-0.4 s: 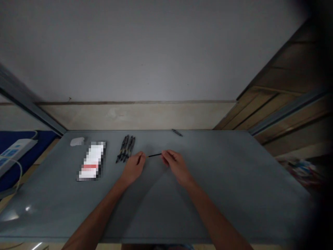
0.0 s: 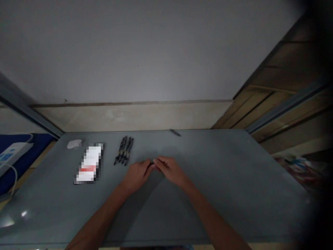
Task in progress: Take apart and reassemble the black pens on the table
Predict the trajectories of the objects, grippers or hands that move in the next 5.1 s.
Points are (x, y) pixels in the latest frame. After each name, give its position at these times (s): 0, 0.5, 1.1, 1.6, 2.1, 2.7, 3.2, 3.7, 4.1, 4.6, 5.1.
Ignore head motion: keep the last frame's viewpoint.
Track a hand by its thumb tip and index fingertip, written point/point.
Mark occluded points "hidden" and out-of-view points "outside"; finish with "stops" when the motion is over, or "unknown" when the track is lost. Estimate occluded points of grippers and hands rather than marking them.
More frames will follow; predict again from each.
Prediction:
black pen (refill and grip section): (152, 163) (149, 166) (153, 171) (154, 169) (152, 168) (144, 159) (145, 160) stops
translucent pen barrel: (175, 133) (175, 133) (175, 133) (173, 134) (167, 144) (159, 153) (161, 152) (159, 154) stops
left hand: (154, 166)/(151, 169) (154, 167)/(148, 172) (159, 172)/(152, 175) (158, 170)/(150, 174) (157, 169)/(150, 173) (148, 158)/(142, 165) (149, 160)/(143, 167) (150, 160)/(144, 167) stops
right hand: (155, 159)/(158, 169) (168, 150)/(159, 154) (175, 142)/(175, 135) (173, 143)/(174, 133) (169, 145)/(167, 143) (161, 151)/(159, 150) (164, 148)/(164, 148) (161, 149)/(161, 150) stops

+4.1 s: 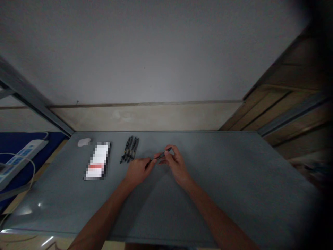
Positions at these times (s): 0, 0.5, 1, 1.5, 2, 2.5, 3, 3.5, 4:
black pen (refill and grip section): (151, 160) (152, 160) (152, 159) (156, 160) (157, 160) (157, 161) stops
left hand: (155, 161)/(149, 167) (156, 161)/(151, 166) (155, 161)/(150, 166) (158, 165)/(156, 159) (155, 163)/(154, 164) (157, 165)/(156, 164) (159, 167)/(156, 163) stops
right hand: (166, 151)/(166, 150) (166, 151)/(167, 149) (166, 151)/(166, 150) (156, 161)/(158, 161) (157, 161)/(157, 164) (158, 159)/(161, 166) (157, 159)/(162, 169) stops

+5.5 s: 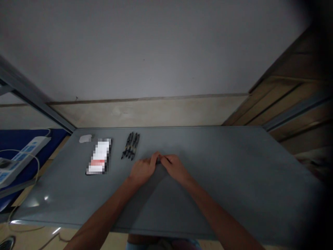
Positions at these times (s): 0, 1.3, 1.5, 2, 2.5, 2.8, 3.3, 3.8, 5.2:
black pen (refill and grip section): (159, 160) (165, 155) (165, 157) (176, 156) (178, 155) (180, 156) (182, 158) (180, 159) (179, 159)
left hand: (153, 163)/(157, 154) (158, 155)/(160, 168) (159, 156)/(160, 172) (142, 147)/(142, 150) (123, 141)/(118, 135) (121, 141)/(113, 136) (134, 145)/(129, 137) (130, 144)/(125, 136) (130, 145)/(125, 138)
right hand: (160, 156)/(161, 168) (176, 144)/(165, 151) (175, 145)/(160, 151) (187, 139)/(181, 155) (191, 140)/(186, 156) (193, 140)/(188, 156) (193, 142)/(192, 156) (190, 143)/(189, 156) (189, 143)/(188, 157)

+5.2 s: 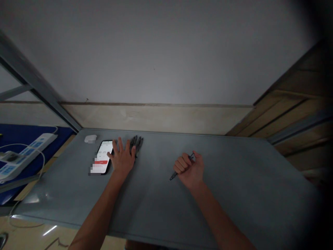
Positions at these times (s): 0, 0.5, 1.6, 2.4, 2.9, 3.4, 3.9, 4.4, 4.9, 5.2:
left hand: (134, 147)/(129, 140) (136, 148)/(131, 140) (128, 143)/(122, 132) (130, 146)/(122, 136) (130, 146)/(123, 138) (138, 144)/(136, 131) (128, 149)/(121, 140) (129, 150)/(120, 141) (147, 154)/(145, 142) (162, 166)/(164, 156)

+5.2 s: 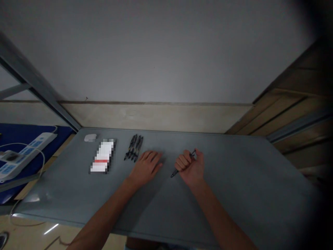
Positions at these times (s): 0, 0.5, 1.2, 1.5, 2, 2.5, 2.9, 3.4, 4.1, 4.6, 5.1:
black pen (refill and grip section): (183, 164) (185, 163) (183, 165) (183, 165) (171, 163) (156, 155) (151, 147) (142, 146) hidden hidden hidden
bunch of black pens: (134, 148) (134, 148) (134, 148) (134, 148) (134, 148) (134, 148) (134, 148) (138, 144) (142, 149) (165, 165) (167, 166)
right hand: (195, 148)/(192, 162) (197, 148)/(193, 162) (194, 148)/(192, 163) (194, 147)/(192, 163) (185, 145)/(176, 151) (161, 161)/(161, 165) (156, 166)/(156, 169) (155, 167)/(157, 172) (156, 166)/(158, 172) (176, 149)/(173, 155) (181, 147)/(177, 154)

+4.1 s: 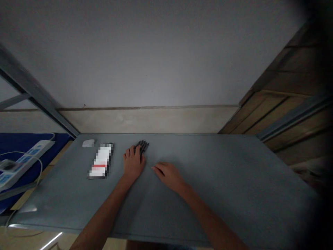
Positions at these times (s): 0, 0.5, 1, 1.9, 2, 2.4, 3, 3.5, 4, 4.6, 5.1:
bunch of black pens: (138, 151) (159, 164) (161, 165) (163, 163) (162, 163) (158, 160) (159, 159) (156, 157) (154, 156) (152, 156) (150, 156)
left hand: (143, 155)/(141, 146) (162, 173)/(167, 162) (162, 172)/(168, 162) (165, 170)/(168, 157) (165, 168)/(167, 155) (160, 163)/(162, 152) (162, 165)/(162, 151) (160, 162)/(161, 150) (157, 164)/(164, 153) stops
right hand: (153, 168)/(155, 174) (171, 150)/(169, 156) (176, 148)/(173, 155) (174, 148)/(171, 156) (174, 148)/(171, 156) (175, 149)/(171, 155) (178, 148)/(168, 143) (178, 146)/(167, 141) (177, 147)/(164, 143) stops

